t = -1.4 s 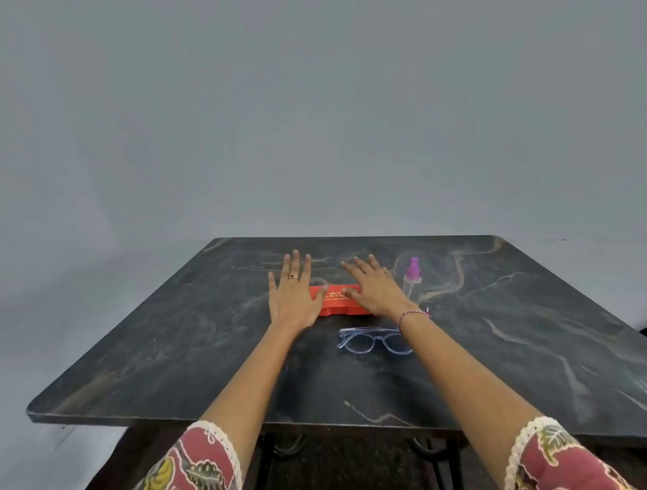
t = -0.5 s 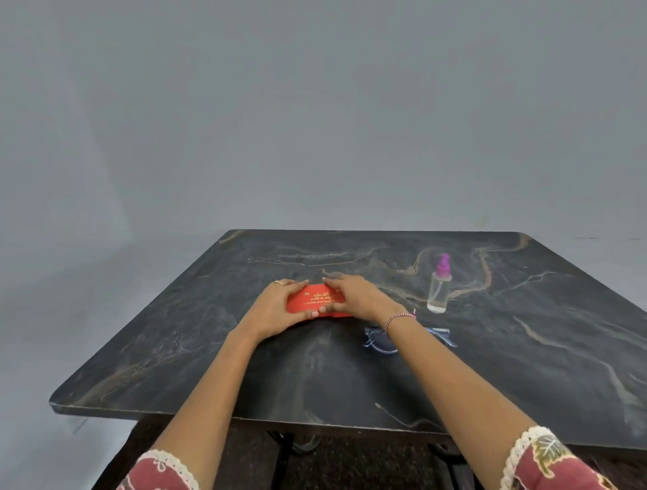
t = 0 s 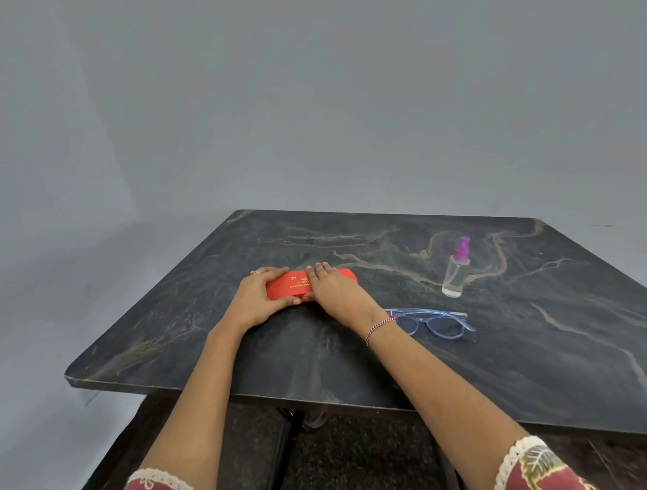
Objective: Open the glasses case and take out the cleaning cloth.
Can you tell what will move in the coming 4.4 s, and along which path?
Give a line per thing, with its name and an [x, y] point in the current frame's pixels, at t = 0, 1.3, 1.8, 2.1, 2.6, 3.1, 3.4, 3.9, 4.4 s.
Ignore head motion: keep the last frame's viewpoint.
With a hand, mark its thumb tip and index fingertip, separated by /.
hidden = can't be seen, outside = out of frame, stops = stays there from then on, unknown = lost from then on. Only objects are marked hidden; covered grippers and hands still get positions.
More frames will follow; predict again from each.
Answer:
red glasses case: [305, 284] [308, 283] [309, 284] [309, 284] [309, 284] [309, 284] [309, 284] [309, 289] [318, 294]
yellow cleaning cloth: hidden [305, 286] [305, 286] [307, 286] [309, 284] [309, 284] [309, 284] [310, 280] [335, 274]
left hand: [302, 300]/[288, 267] [300, 297]/[259, 242] [268, 282]/[273, 285] [267, 282]/[274, 285] [269, 277]/[275, 274] [278, 280]/[279, 284] [281, 280]/[280, 283] [281, 274]/[278, 279] [300, 276]/[302, 278]
right hand: [306, 290]/[310, 260] [346, 276]/[334, 270] [343, 279]/[332, 270] [346, 276]/[337, 278] [347, 270]/[335, 269] [344, 271]/[336, 271] [346, 275]/[337, 277] [347, 267]/[345, 271] [362, 261]/[363, 257]

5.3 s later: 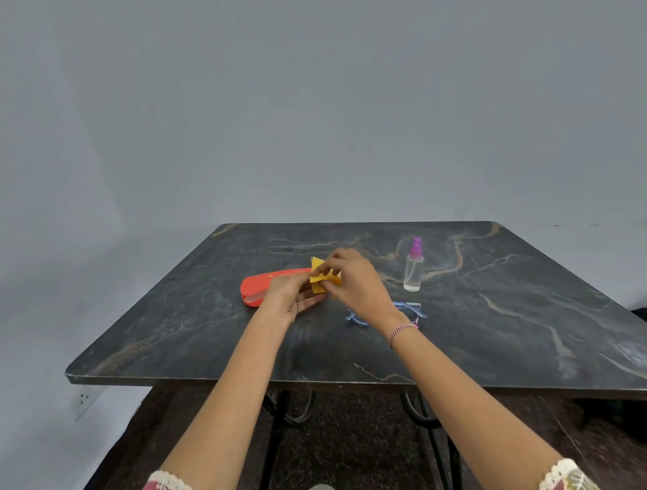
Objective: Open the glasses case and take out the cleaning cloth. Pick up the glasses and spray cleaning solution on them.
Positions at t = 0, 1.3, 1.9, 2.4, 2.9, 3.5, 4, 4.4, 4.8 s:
yellow cleaning cloth: [321, 276] [301, 311] [302, 319] stops
blue-framed glasses: [392, 311] [392, 311] [392, 311] [392, 311] [385, 312] [383, 312] [382, 310] [384, 310] [382, 303]
left hand: [317, 275]/[319, 275] [292, 308]/[294, 301] [294, 319]/[290, 297] [362, 294]/[365, 293] [368, 296]/[372, 292] [367, 293]/[370, 292] [344, 284]/[348, 282] [343, 285]/[347, 281] [345, 292]/[344, 284]
right hand: [322, 280]/[313, 273] [315, 306]/[308, 302] [310, 322]/[314, 305] [394, 284]/[391, 281] [403, 301]/[399, 296] [408, 305]/[399, 298] [403, 305]/[398, 298] [412, 292]/[411, 288] [420, 286]/[419, 281]

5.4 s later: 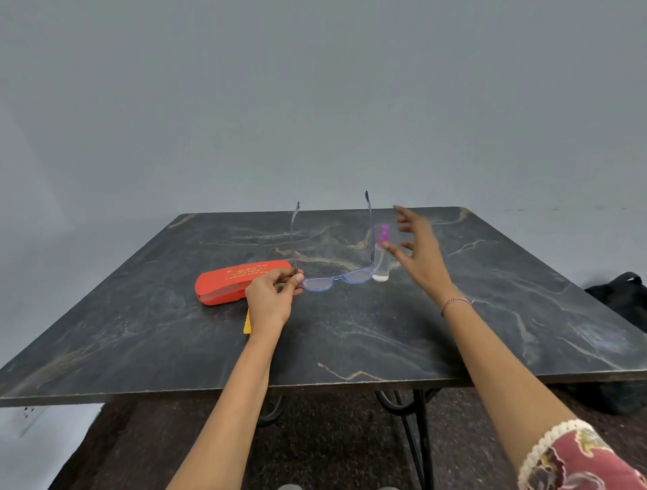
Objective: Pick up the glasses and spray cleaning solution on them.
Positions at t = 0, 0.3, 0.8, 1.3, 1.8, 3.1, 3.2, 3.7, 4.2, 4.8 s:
blue-framed glasses: [337, 278] [337, 271] [348, 231] [354, 239] [362, 240] [366, 234] [366, 235] stops
clear spray bottle with purple top: [382, 254] [382, 253] [400, 252] [389, 260] [393, 251] [404, 242] [405, 243] [423, 243] [414, 248] [411, 252]
left hand: [297, 277]/[298, 271] [298, 271]/[297, 266] [315, 233]/[315, 232] [324, 238]/[322, 233] [333, 236]/[329, 232] [335, 240]/[335, 244] [335, 240]/[335, 244] [332, 242]/[331, 244] stops
right hand: [383, 243]/[396, 207] [369, 267]/[386, 221] [391, 249]/[395, 219] [370, 258]/[371, 231] [380, 251]/[377, 225] [393, 244]/[395, 221] [394, 243]/[397, 223] [411, 237]/[418, 219] [400, 246]/[422, 211] [390, 248]/[430, 217]

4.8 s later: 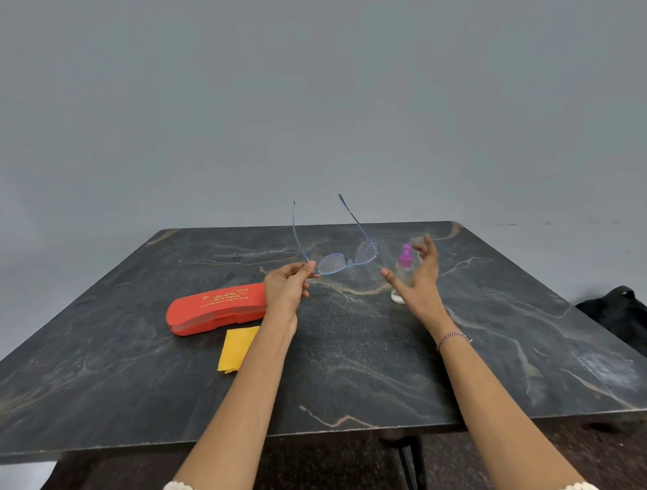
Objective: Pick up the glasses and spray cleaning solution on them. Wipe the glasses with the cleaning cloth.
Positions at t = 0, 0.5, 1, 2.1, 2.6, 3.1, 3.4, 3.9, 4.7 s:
yellow cleaning cloth: [239, 349] [239, 349] [239, 349] [335, 236] [312, 261] [306, 260] [307, 258] [311, 251] [307, 245]
blue-framed glasses: [350, 260] [277, 250] [264, 258] [320, 253] [320, 257] [315, 255] [318, 254] [315, 242] [322, 250]
left hand: [313, 263]/[313, 266] [235, 253]/[233, 255] [222, 260]/[219, 261] [289, 249]/[288, 248] [295, 251]/[293, 248] [289, 246]/[286, 243] [293, 247]/[290, 242] [298, 251]/[296, 243] [293, 247]/[294, 241]
right hand: [380, 270]/[422, 236] [291, 280]/[293, 260] [235, 355]/[239, 331] [333, 241]/[331, 228] [311, 266]/[303, 256] [300, 271]/[296, 255] [307, 268]/[299, 252] [316, 259]/[308, 250] [317, 256]/[304, 243]

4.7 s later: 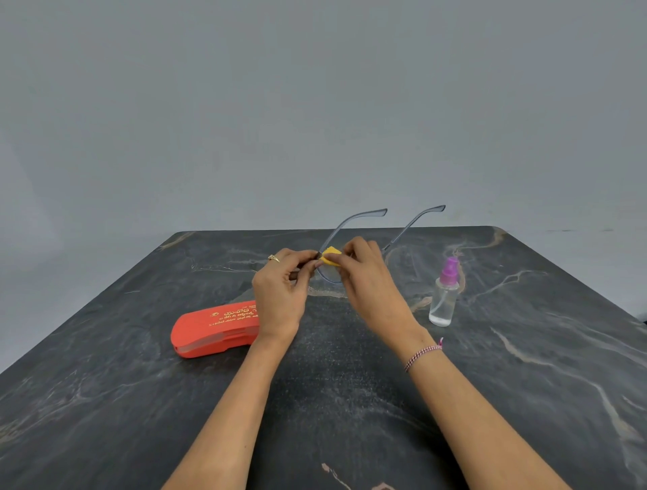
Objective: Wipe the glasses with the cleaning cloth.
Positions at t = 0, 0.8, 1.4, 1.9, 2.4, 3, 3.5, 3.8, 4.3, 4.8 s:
yellow cleaning cloth: [332, 257] [336, 264] [329, 264] [319, 264] [318, 267] [335, 260] [316, 265] [337, 257] [325, 272] [318, 263]
blue-framed glasses: [350, 264] [342, 261] [331, 261] [335, 262] [334, 265] [346, 267] [328, 263] [344, 263] [329, 260] [335, 261]
left hand: [316, 259]/[317, 252] [306, 255]/[307, 248] [299, 251]/[300, 246] [300, 253]/[301, 248] [301, 255]/[303, 249] [310, 256]/[311, 250] [296, 253]/[299, 248] [304, 254]/[306, 248] [297, 251]/[296, 246] [302, 255]/[303, 249]
right hand: [344, 269]/[328, 253] [350, 272]/[332, 262] [336, 276]/[328, 264] [332, 273]/[318, 261] [334, 277]/[312, 264] [346, 271]/[333, 255] [331, 278]/[310, 262] [356, 272]/[335, 258] [335, 275]/[318, 263] [322, 271]/[313, 253]

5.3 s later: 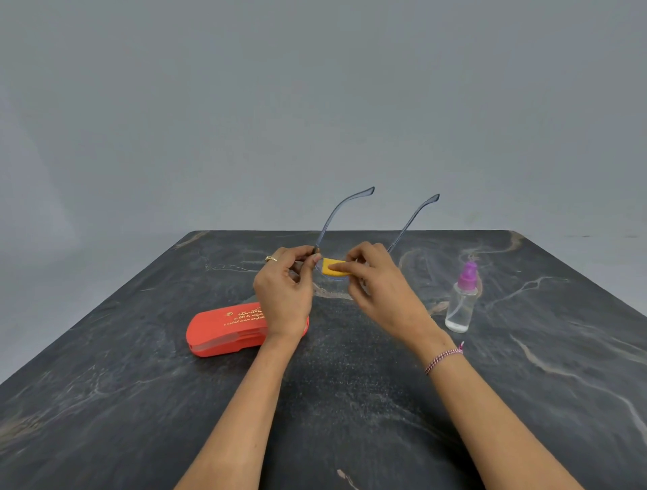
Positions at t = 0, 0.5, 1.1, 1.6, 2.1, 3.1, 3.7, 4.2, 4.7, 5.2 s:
yellow cleaning cloth: [335, 268] [346, 262] [358, 259] [353, 261] [352, 264] [347, 272] [334, 269] [345, 253] [341, 256] [336, 261]
blue-framed glasses: [350, 264] [362, 268] [356, 266] [360, 268] [337, 265] [328, 268] [316, 262] [329, 265] [334, 264] [325, 262]
left hand: [315, 253]/[315, 249] [328, 258]/[327, 252] [315, 253]/[315, 246] [319, 254]/[319, 247] [293, 246]/[294, 239] [329, 262]/[331, 261] [313, 255]/[314, 251] [325, 260]/[327, 254] [330, 262]/[332, 254] [322, 259]/[323, 253]
right hand: [352, 277]/[335, 264] [358, 271]/[343, 257] [373, 270]/[360, 257] [368, 270]/[354, 257] [357, 284]/[353, 263] [342, 280]/[349, 272] [347, 278]/[333, 268] [357, 272]/[346, 255] [353, 271]/[342, 254] [345, 274]/[335, 261]

